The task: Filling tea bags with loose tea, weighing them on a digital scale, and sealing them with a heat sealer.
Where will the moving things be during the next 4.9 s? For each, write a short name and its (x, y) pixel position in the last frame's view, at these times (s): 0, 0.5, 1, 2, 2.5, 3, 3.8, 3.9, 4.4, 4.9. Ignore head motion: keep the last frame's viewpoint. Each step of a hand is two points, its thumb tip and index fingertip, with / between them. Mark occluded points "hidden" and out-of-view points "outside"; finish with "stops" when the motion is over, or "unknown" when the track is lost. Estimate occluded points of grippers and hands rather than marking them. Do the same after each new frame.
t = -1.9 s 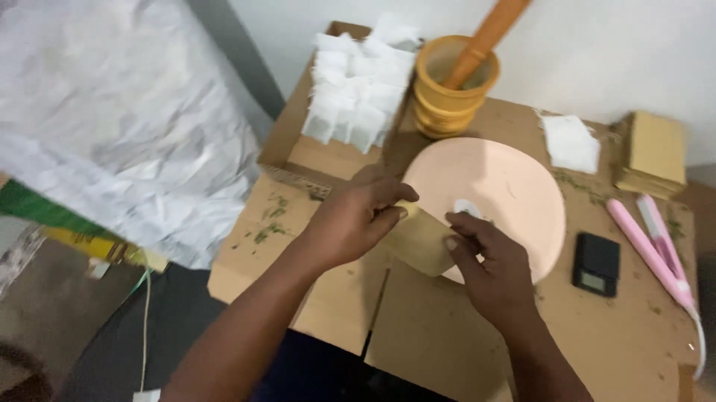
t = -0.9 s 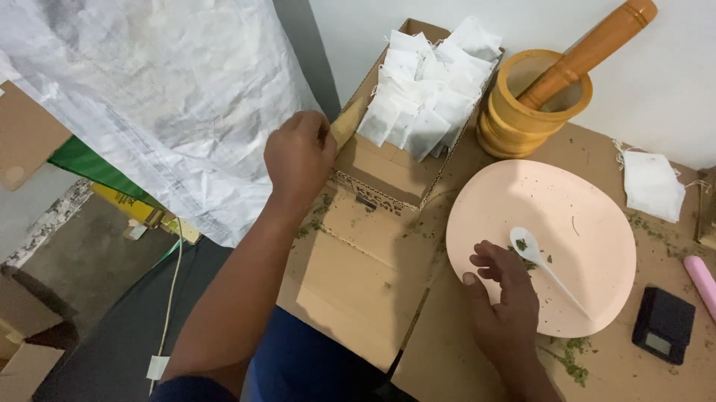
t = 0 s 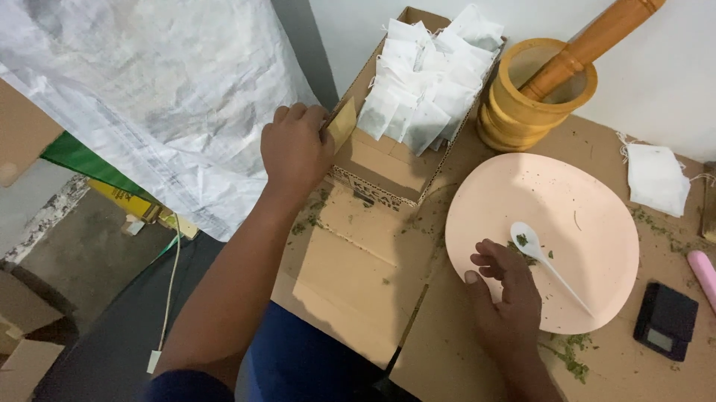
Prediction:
brown paper envelope: (341, 123) (343, 122) (345, 127) (350, 137) stops
filled white tea bag: hidden hidden hidden hidden (510, 222) (538, 307) (506, 293) (505, 293) (507, 297) (507, 299)
left hand: (318, 133)/(324, 121) (320, 128)/(328, 118) (362, 90)/(375, 96) (385, 69)/(381, 64) (493, 215)/(504, 198) (528, 303)/(531, 295) (503, 290)/(504, 286) (499, 288)/(502, 285) (499, 293)/(503, 291) (498, 294)/(503, 290)
right hand: (473, 272)/(483, 246) (476, 275)/(483, 248) (482, 280)/(490, 251) (491, 278)/(499, 251) (530, 279)/(556, 244) (601, 339)/(603, 319) (697, 372)/outside outside (707, 385)/outside (672, 372)/(713, 353)

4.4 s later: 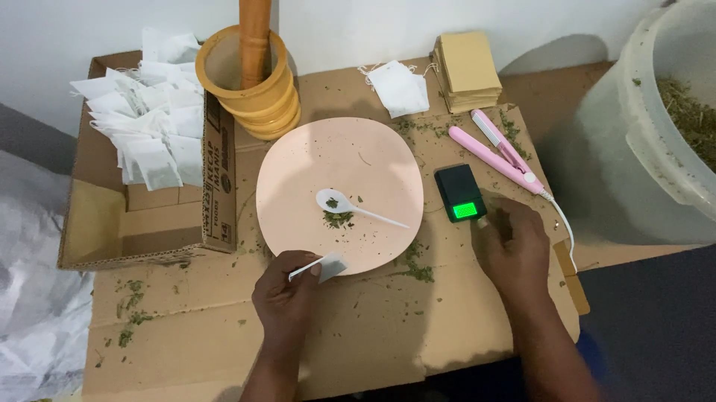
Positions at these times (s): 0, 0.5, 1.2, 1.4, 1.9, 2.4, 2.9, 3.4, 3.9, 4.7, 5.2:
filled white tea bag: (322, 266) (324, 267) (325, 267) (324, 269) (325, 269) (368, 274) (411, 279) (426, 280) (478, 194) (468, 180) (463, 183)
left hand: (314, 267)/(316, 263) (315, 268)/(316, 262) (317, 266)/(319, 263) (319, 268)/(318, 263) (319, 266)/(319, 264) (358, 272)/(362, 267) (329, 290)/(330, 278) (307, 293)/(313, 287) (309, 291)/(314, 284) stops
right hand: (486, 226)/(493, 200) (473, 229)/(484, 197) (467, 229)/(486, 196) (467, 229)/(485, 196) (469, 227)/(486, 196) (387, 290)/(388, 265) (429, 293)/(429, 279) (443, 297)/(442, 283) (489, 223)/(491, 206) (481, 199)/(484, 190) (491, 193)/(485, 185)

